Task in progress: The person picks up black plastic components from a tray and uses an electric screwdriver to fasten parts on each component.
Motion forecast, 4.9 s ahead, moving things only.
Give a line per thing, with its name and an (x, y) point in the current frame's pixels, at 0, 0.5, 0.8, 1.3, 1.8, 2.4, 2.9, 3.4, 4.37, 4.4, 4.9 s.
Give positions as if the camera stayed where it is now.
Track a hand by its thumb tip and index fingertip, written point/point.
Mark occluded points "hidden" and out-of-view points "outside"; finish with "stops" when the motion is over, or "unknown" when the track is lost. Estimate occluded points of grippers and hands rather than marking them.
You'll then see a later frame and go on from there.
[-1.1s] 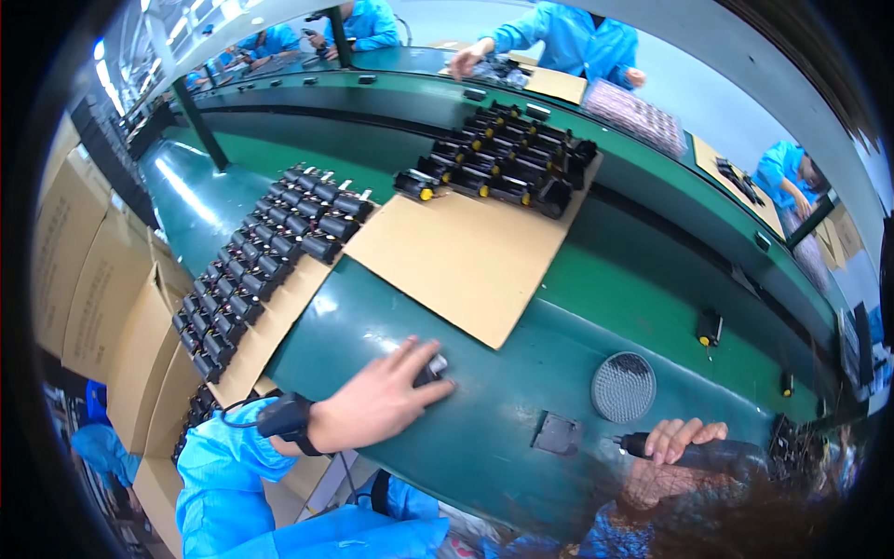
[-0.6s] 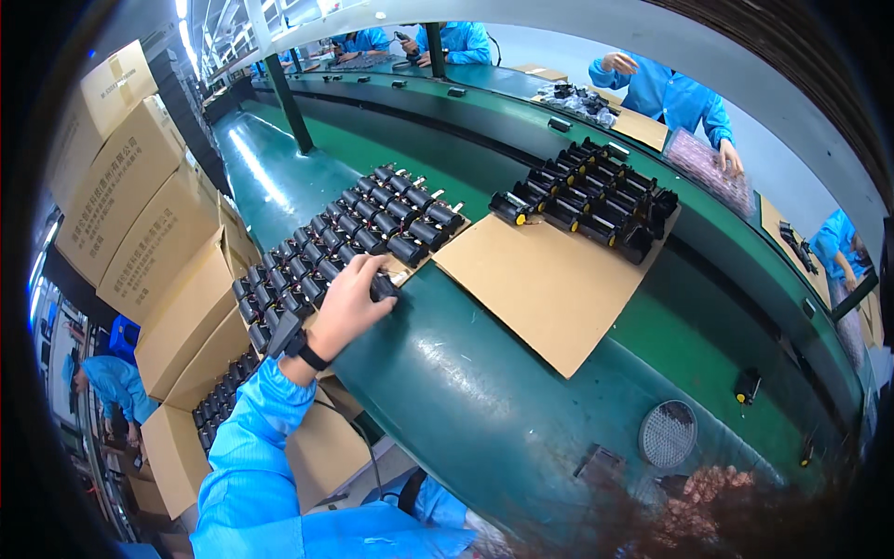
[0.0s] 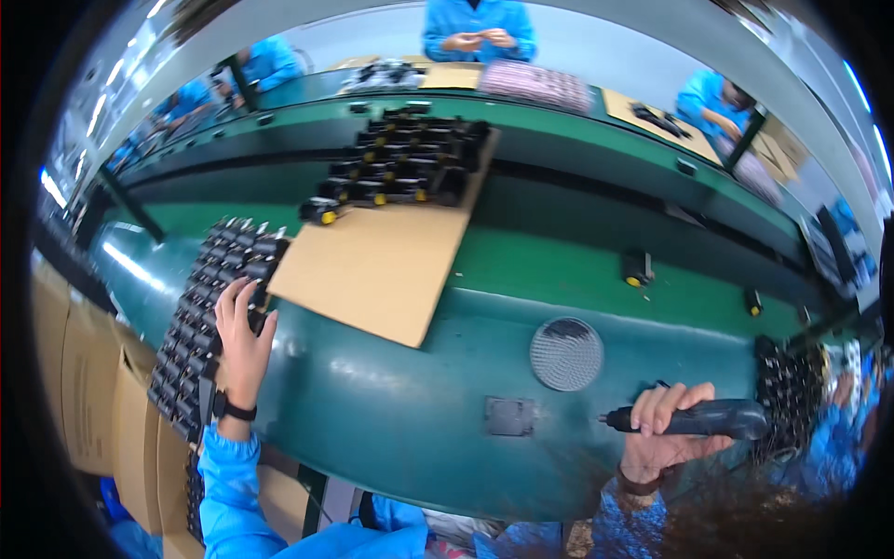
black electric screwdriver: (694, 418) (690, 421) (690, 422) (685, 426) (683, 422) (676, 343) (700, 366) (706, 366) (646, 375) (646, 375) (651, 383)
black plastic component with yellow knob: (637, 268) (647, 274) (615, 275) (524, 415) (521, 416) (526, 417) stops
left hand: (268, 314)/(253, 282) (619, 273)/(655, 268) (591, 266)/(618, 254) (498, 444)/(524, 399) (499, 440)/(521, 396) (502, 445)/(528, 393) (598, 386)/(594, 318) (553, 391)/(608, 344) (503, 440)/(521, 407) (503, 440)/(521, 408) (506, 440)/(524, 399)
right hand: (735, 441)/(686, 399) (714, 448)/(663, 404) (721, 444)/(670, 402) (722, 451)/(672, 408) (720, 446)/(671, 406) (711, 365)/(659, 317) (742, 394)/(698, 338) (745, 391)/(699, 338) (676, 403)/(620, 357) (676, 402)/(620, 357) (680, 420)/(626, 365)

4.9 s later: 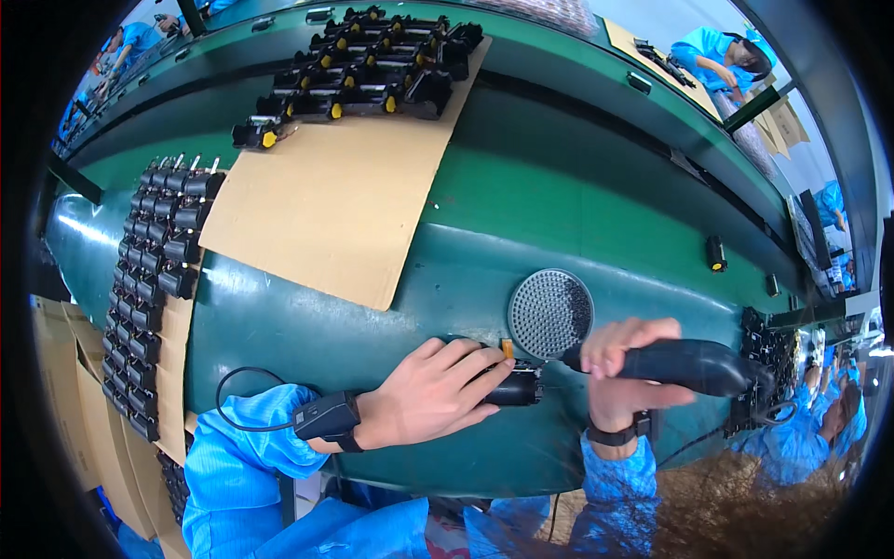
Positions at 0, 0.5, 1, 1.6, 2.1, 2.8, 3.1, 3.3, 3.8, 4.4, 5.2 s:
black electric screwdriver: (666, 363) (636, 400) (628, 405) (654, 409) (652, 359) (645, 410) (612, 401) (610, 403) (607, 420) (607, 408) (671, 368)
right hand: (696, 411)/(635, 335) (677, 464)/(620, 372) (647, 470)/(590, 376) (685, 464)/(632, 374) (694, 407)/(634, 334) (704, 468)/(643, 390) (659, 462)/(597, 375) (655, 466)/(594, 377) (640, 482)/(585, 396) (636, 474)/(576, 382) (737, 396)/(682, 342)

